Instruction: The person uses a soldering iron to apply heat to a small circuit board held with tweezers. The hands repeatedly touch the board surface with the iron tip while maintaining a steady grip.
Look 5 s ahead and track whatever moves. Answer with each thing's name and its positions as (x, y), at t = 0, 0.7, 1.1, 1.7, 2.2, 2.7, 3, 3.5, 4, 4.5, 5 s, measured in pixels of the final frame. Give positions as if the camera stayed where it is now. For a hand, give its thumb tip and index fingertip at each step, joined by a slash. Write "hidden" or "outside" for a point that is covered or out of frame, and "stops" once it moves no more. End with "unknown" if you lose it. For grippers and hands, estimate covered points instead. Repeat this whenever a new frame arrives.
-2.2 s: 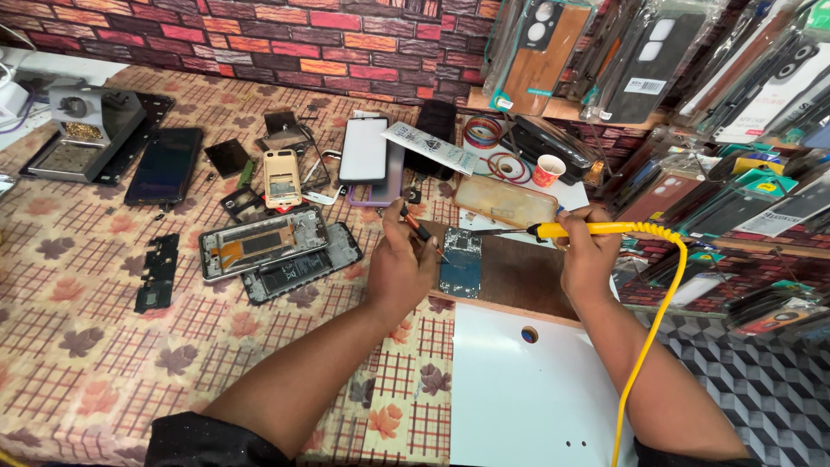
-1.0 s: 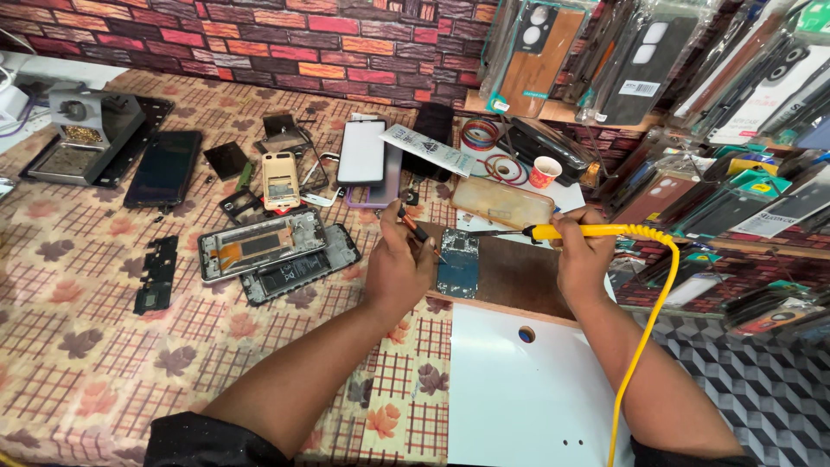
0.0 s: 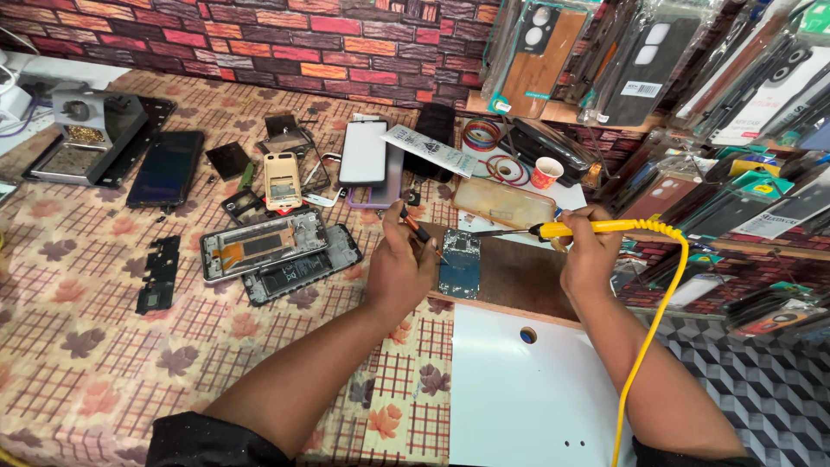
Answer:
right hand: (572, 216)/(567, 222) (568, 221)/(564, 226) (568, 222)/(562, 226) (567, 222)/(563, 227) (572, 217)/(571, 226) (568, 220)/(566, 225) (562, 223)/(561, 232) (560, 224)/(559, 235) (566, 217)/(565, 225) (566, 222)/(563, 228) (555, 224)/(559, 237)

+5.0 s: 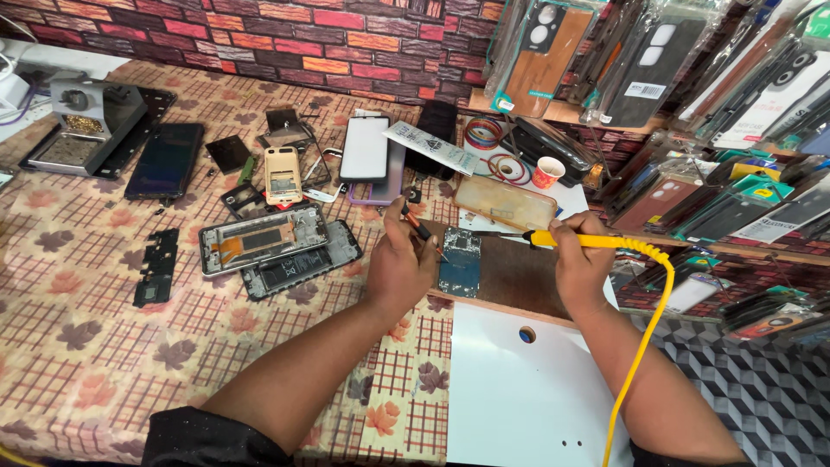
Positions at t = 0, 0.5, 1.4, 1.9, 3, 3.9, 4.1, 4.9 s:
yellow soldering iron: (552, 239) (564, 227) (553, 230) (542, 230) (527, 252) (533, 242) (519, 259) (530, 243)
right hand: (557, 226)/(561, 238) (573, 212)/(574, 221) (560, 216)/(557, 225) (550, 215)/(546, 224) (529, 241)/(532, 249) (537, 229)/(538, 239) (518, 250)/(526, 258) (536, 229)/(537, 240)

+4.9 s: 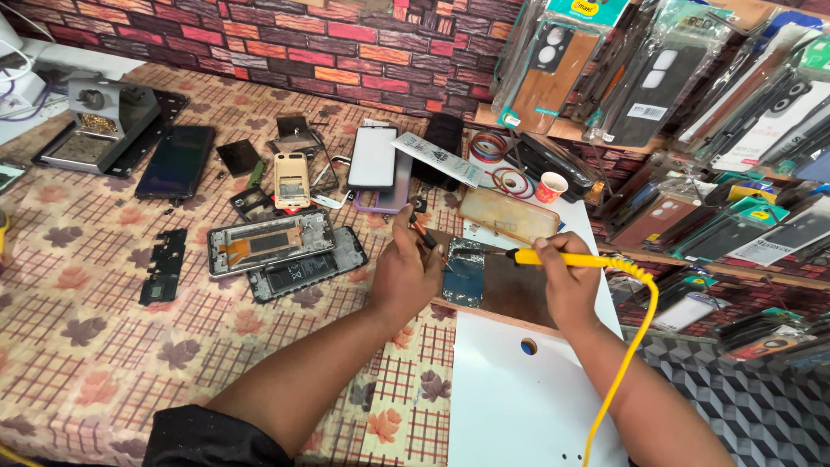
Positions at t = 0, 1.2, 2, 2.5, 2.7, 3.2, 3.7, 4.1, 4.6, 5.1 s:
yellow soldering iron: (536, 257) (510, 290) (546, 248) (537, 259) (521, 276) (548, 253) (544, 251) (537, 257) (526, 271) (547, 246)
right hand: (541, 243)/(542, 254) (500, 283)/(518, 289) (553, 234)/(551, 244) (540, 245)/(542, 255) (521, 269)/(532, 277) (557, 240)/(553, 248) (553, 240)/(547, 247) (544, 245)/(544, 253) (525, 263)/(532, 269) (556, 233)/(553, 242)

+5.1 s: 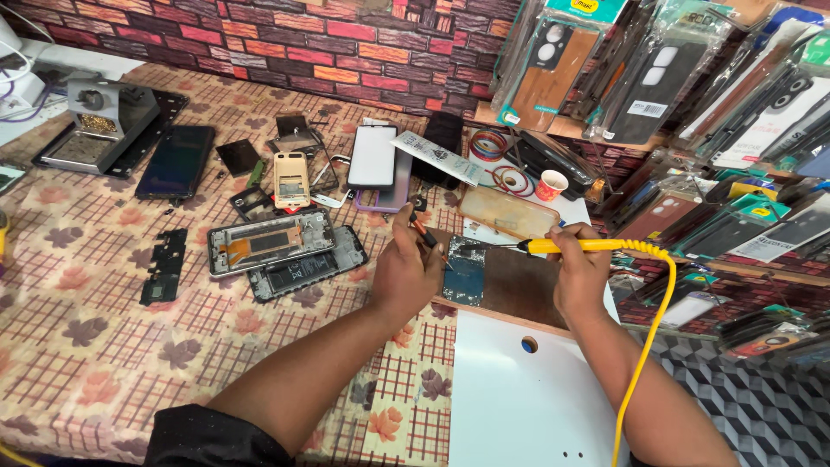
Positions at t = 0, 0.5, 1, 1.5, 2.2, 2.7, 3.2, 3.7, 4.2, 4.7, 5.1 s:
yellow soldering iron: (549, 245) (545, 248) (531, 266) (553, 242) (545, 249) (530, 266) (548, 247) (548, 247) (550, 243) stops
right hand: (557, 233)/(555, 241) (554, 233)/(552, 242) (533, 254)/(539, 264) (564, 230)/(561, 239) (552, 239)/(550, 247) (530, 258)/(538, 266) (558, 235)/(554, 243) (556, 237)/(553, 244) (560, 231)/(558, 240) stops

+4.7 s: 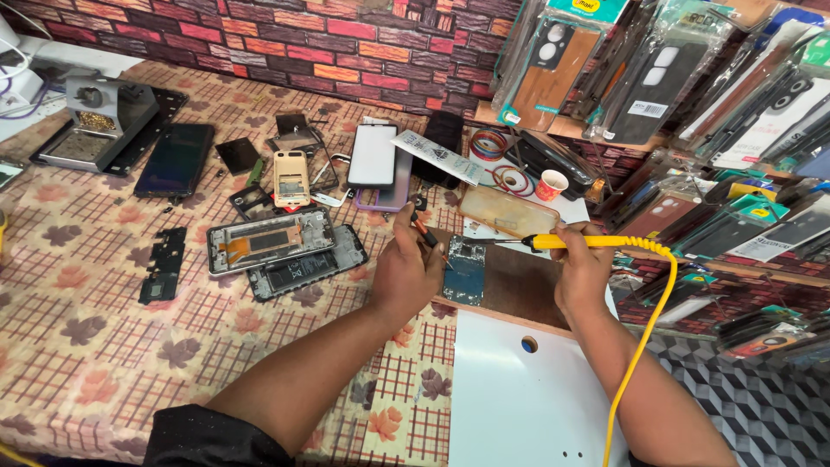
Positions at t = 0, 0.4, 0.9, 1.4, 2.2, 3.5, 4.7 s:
yellow soldering iron: (552, 241) (552, 242) (549, 244) (535, 258) (551, 244) (552, 247) (550, 252)
right hand: (563, 229)/(561, 237) (562, 228)/(560, 237) (558, 232)/(555, 240) (539, 246)/(542, 256) (560, 231)/(558, 240) (563, 234)/(561, 244) (560, 240)/(558, 247)

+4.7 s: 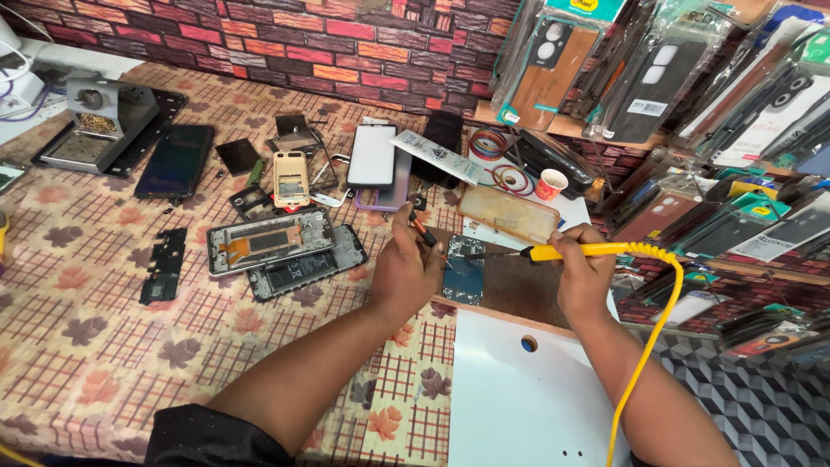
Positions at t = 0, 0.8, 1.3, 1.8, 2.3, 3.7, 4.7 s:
yellow soldering iron: (551, 252) (561, 246) (555, 251) (558, 252) (558, 269) (545, 258) (542, 258)
orange and black precision tool: (425, 235) (426, 236) (424, 236) (422, 232) (418, 225) stops
left hand: (436, 249)/(404, 203) (437, 250)/(404, 202) (436, 251)/(401, 205) (436, 248)/(399, 200) (433, 241)/(397, 194) (431, 229)/(395, 191) (430, 233)/(396, 194)
right hand: (560, 240)/(558, 246) (572, 233)/(571, 241) (561, 236)/(562, 247) (561, 241)/(556, 245) (562, 262)/(563, 260) (548, 253)/(549, 253) (543, 256)/(545, 255)

